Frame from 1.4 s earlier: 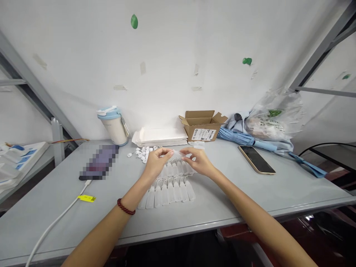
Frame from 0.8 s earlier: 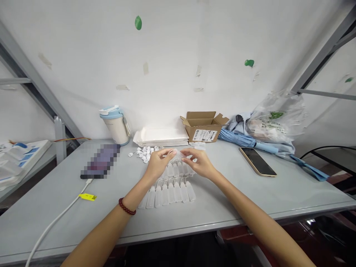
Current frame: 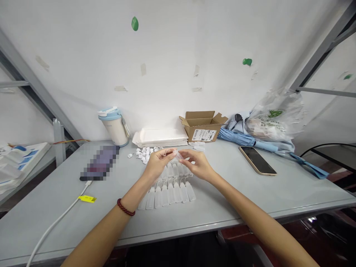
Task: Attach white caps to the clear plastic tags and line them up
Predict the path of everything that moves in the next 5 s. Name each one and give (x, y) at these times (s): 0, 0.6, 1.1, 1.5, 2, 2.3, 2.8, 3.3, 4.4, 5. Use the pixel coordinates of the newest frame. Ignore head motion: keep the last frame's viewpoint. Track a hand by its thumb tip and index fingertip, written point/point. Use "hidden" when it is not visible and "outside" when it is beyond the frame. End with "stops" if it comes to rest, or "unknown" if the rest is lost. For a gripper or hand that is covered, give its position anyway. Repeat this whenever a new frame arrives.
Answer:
clear plastic tag: (178, 155) (178, 157) (180, 152) (180, 152) (180, 152) (179, 154) (182, 154) (182, 156) (183, 162) (183, 162)
thin translucent cap tip: (174, 151) (174, 153) (173, 157) (173, 158) (174, 157) (175, 157) (177, 143) (178, 145) hidden hidden
left hand: (177, 153)/(177, 151) (177, 154)/(179, 154) (173, 153)/(173, 158) (171, 156)/(173, 161) (172, 156)/(176, 159) (172, 157)/(175, 160) (183, 162)/(182, 149) (187, 164)/(182, 146) (188, 170)/(187, 150) (189, 170)/(188, 151)

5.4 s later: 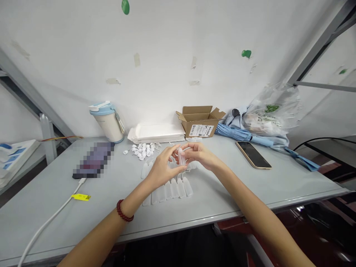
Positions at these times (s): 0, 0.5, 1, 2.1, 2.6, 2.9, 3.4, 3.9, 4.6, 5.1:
clear plastic tag: (181, 157) (184, 153) (182, 156) (196, 180) (196, 189) (194, 187) stops
left hand: (186, 166)/(183, 145) (170, 148)/(174, 147) (184, 162)/(184, 147) (199, 188)/(200, 173) (202, 200)/(197, 186) (198, 195)/(195, 184) (196, 194)/(193, 185) (188, 171)/(186, 169) (159, 151)/(162, 152) (161, 150)/(162, 150)
right hand: (182, 155)/(179, 153) (185, 150)/(183, 148) (185, 152)/(179, 150) (197, 174)/(193, 175) (198, 186)/(202, 186) (197, 186)/(201, 186) (195, 187)/(200, 187) (192, 178)/(199, 180) (200, 145)/(196, 145) (200, 147)/(195, 144)

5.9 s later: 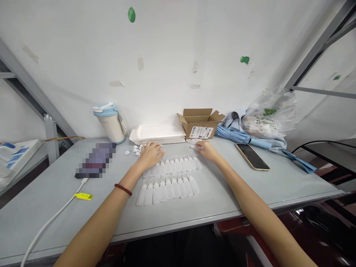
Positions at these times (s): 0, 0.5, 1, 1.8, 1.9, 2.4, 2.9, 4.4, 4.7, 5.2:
clear plastic tag: (195, 147) (198, 145) (193, 147) (190, 146) (189, 145) (187, 146) (183, 147) (177, 151) stops
left hand: (164, 150)/(164, 149) (164, 150)/(162, 138) (163, 149)/(166, 143) (160, 151)/(166, 147) (160, 150)/(164, 145) (160, 150)/(163, 144) (165, 147)/(167, 145) (174, 147)/(174, 148) (176, 149)/(174, 147) (176, 150)/(175, 148)
right hand: (198, 149)/(194, 147) (197, 147)/(193, 144) (189, 148)/(186, 143) (189, 148)/(185, 144) (189, 148)/(185, 144) (187, 149)/(183, 146) (185, 152)/(182, 147) (180, 153)/(177, 150) (179, 154)/(177, 149) (180, 157)/(175, 147)

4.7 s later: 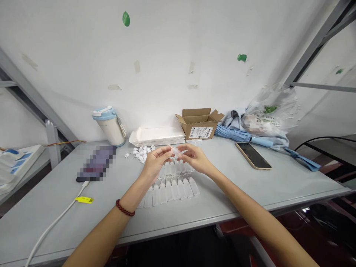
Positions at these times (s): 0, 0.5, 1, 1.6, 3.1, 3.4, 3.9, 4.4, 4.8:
clear plastic tag: (176, 152) (177, 153) (176, 154) (178, 155) (201, 188) stops
left hand: (174, 151)/(173, 148) (175, 152)/(175, 149) (174, 151)/(174, 150) (178, 155)/(177, 153) (202, 196)/(202, 184) (201, 196)/(201, 185) (159, 153)/(165, 152) (156, 155)/(164, 153) (151, 148)/(160, 143)
right hand: (178, 155)/(176, 150) (179, 158)/(174, 148) (178, 159)/(175, 150) (177, 158)/(177, 152) (202, 180)/(202, 183) (201, 180)/(202, 181) (194, 146)/(194, 148) (192, 141)/(187, 146) (193, 142)/(189, 147)

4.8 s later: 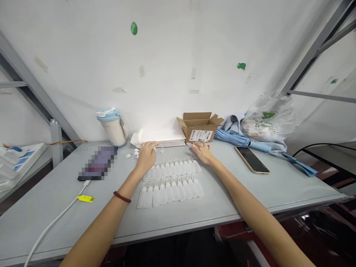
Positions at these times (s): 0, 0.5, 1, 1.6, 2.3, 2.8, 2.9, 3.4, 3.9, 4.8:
clear plastic tag: (192, 146) (191, 148) (180, 156) (179, 156) (179, 158) (183, 159) (184, 158) (184, 163) (189, 169) (204, 189)
thin translucent cap tip: (157, 146) (165, 150) (172, 153) (174, 154) (174, 154) (177, 147) (177, 146) hidden hidden hidden
left hand: (152, 150)/(161, 145) (167, 153)/(166, 151) (172, 153)/(171, 151) (174, 155)/(171, 154) (178, 156)/(176, 156) (178, 158)/(178, 155) (180, 160)/(180, 152) (191, 171)/(188, 156) (192, 176)/(192, 162) (209, 197)/(206, 185)
right hand: (193, 145)/(188, 150) (191, 149)/(192, 150) (181, 158)/(181, 154) (180, 159)/(179, 155) (178, 163)/(176, 155) (183, 156)/(179, 155) (184, 155)/(179, 155) (186, 159)/(182, 161) (188, 165)/(187, 170) (204, 181)/(207, 185)

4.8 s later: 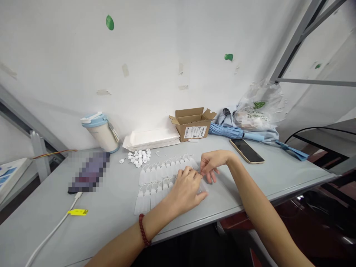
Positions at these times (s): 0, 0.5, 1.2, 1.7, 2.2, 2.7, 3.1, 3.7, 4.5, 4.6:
clear plastic tag: (194, 140) (194, 140) (193, 143) (195, 143) (177, 154) (182, 151) (176, 156) stops
thin translucent cap tip: hidden hidden (159, 154) (158, 149) (161, 150) (172, 160) (166, 155) (171, 157) (173, 149) (173, 150)
left hand: (208, 194)/(204, 182) (179, 163)/(176, 159) (149, 158)/(160, 155) (153, 153)/(158, 150) (163, 154)/(163, 152) (169, 164)/(174, 162) (166, 156)/(167, 156) (170, 158)/(173, 159) (169, 161)/(176, 161) (169, 161)/(177, 161)
right hand: (201, 178)/(205, 181) (196, 162)/(198, 166) (194, 145)/(190, 144) (196, 145)/(194, 143) (179, 155)/(177, 152) (181, 153)/(179, 150) (178, 157)/(177, 154) (176, 160)/(174, 156) (176, 157)/(176, 155) (176, 157)/(176, 155)

